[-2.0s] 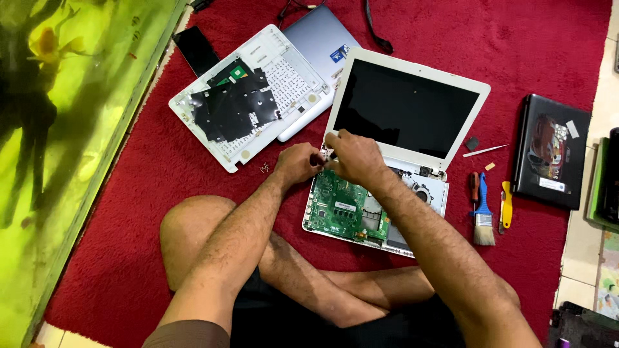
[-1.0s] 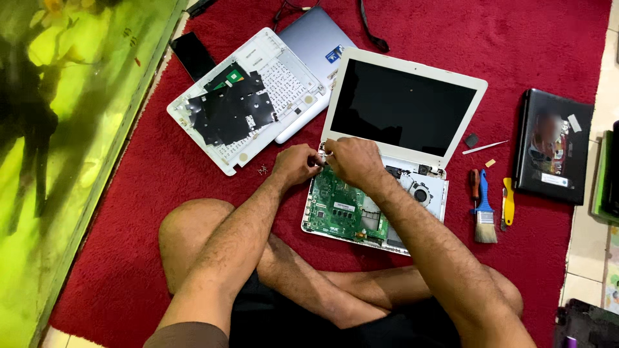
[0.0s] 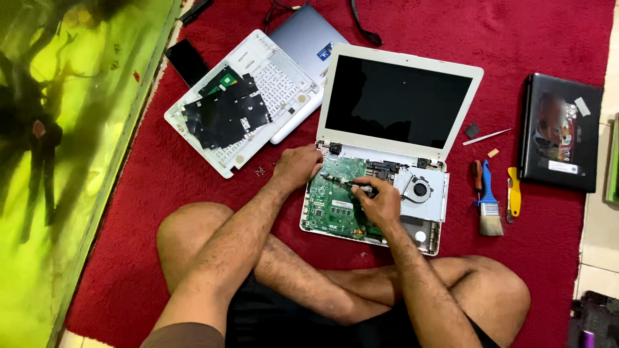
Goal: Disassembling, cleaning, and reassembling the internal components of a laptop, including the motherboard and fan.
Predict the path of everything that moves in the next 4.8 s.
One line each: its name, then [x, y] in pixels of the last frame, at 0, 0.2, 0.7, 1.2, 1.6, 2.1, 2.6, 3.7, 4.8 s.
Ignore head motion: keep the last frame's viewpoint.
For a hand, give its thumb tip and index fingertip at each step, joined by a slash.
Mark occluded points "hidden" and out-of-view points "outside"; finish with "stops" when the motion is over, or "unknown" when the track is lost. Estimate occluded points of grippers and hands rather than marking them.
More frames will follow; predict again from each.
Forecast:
green laptop motherboard: [335, 196] [335, 196] [335, 196] [335, 196] [335, 196] [335, 196] [335, 193] [349, 196] [332, 172]
black and silver precision screwdriver: [348, 183] [349, 184] [350, 188] [349, 190] [355, 183] [349, 220] [343, 259] stops
blue-handled paintbrush: [488, 199] [488, 199] [488, 199] [488, 199] [488, 199] [488, 199] [488, 199] [488, 199] [519, 185]
left hand: [321, 166]/[318, 163] [319, 164]/[318, 162] [282, 165]/[284, 160] [283, 169]/[279, 169] [327, 166]/[329, 158] [331, 179]/[329, 151] [305, 195]/[304, 179] [302, 187]/[302, 179] [303, 155]/[322, 163]
right hand: [353, 191]/[355, 181] [355, 191]/[358, 181] [355, 196]/[357, 186] [354, 196]/[355, 191] [370, 186]/[365, 189] [352, 241]/[352, 235] [355, 225]/[355, 220] [379, 199]/[381, 193] [476, 192]/[513, 187]

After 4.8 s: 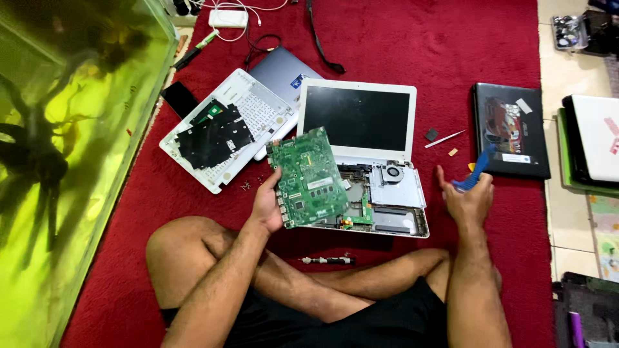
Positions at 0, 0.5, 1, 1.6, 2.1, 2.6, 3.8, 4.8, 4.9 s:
green laptop motherboard: [309, 179] [334, 206] [331, 195] [309, 184] [272, 175] [295, 188] [305, 207] [301, 192] [299, 193]
blue-handled paintbrush: [474, 176] [338, 188] [389, 156] [385, 184] [364, 217] [383, 195] [321, 184] [378, 177] [400, 171]
left hand: [280, 164]/[299, 171] [294, 182]/[313, 190] [300, 176]/[311, 175] [281, 170]/[284, 163] [260, 170]/[316, 171] [281, 183]/[323, 188] [254, 216]/[291, 216] [256, 209]/[288, 207] [256, 208]/[289, 206]
right hand: [440, 187]/[470, 179] [325, 201]/[328, 185] [373, 151]/[385, 143] [371, 179]/[368, 174] [354, 200]/[346, 201] [398, 180]/[364, 189] [307, 182]/[307, 171] [367, 172]/[366, 160] [389, 162]/[394, 155]

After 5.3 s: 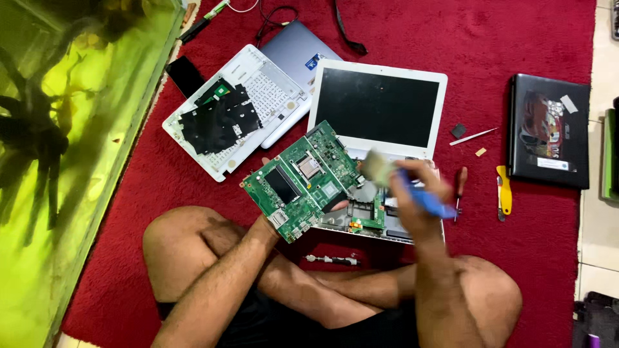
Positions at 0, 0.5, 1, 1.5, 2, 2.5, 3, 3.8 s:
green laptop motherboard: [301, 181] [305, 180] [304, 181] [311, 185] [312, 186] [283, 184] [277, 174] [325, 191]
blue-handled paintbrush: [406, 186] [363, 188] [347, 210] [356, 180] [390, 167] [385, 211] [496, 186] [478, 210]
left hand: [265, 201]/[298, 199] [265, 203]/[295, 201] [262, 200]/[291, 197] [266, 199]/[294, 195] [268, 193]/[294, 190] [278, 196]/[302, 193] [308, 161]/[331, 161] [322, 182]/[300, 154]
right hand: [394, 174]/[395, 164] [346, 174]/[349, 164] [327, 204]/[321, 201] [346, 167]/[343, 159] [369, 155]/[372, 143] [360, 208]/[364, 189] [515, 189]/[507, 193] [350, 200]/[352, 183]

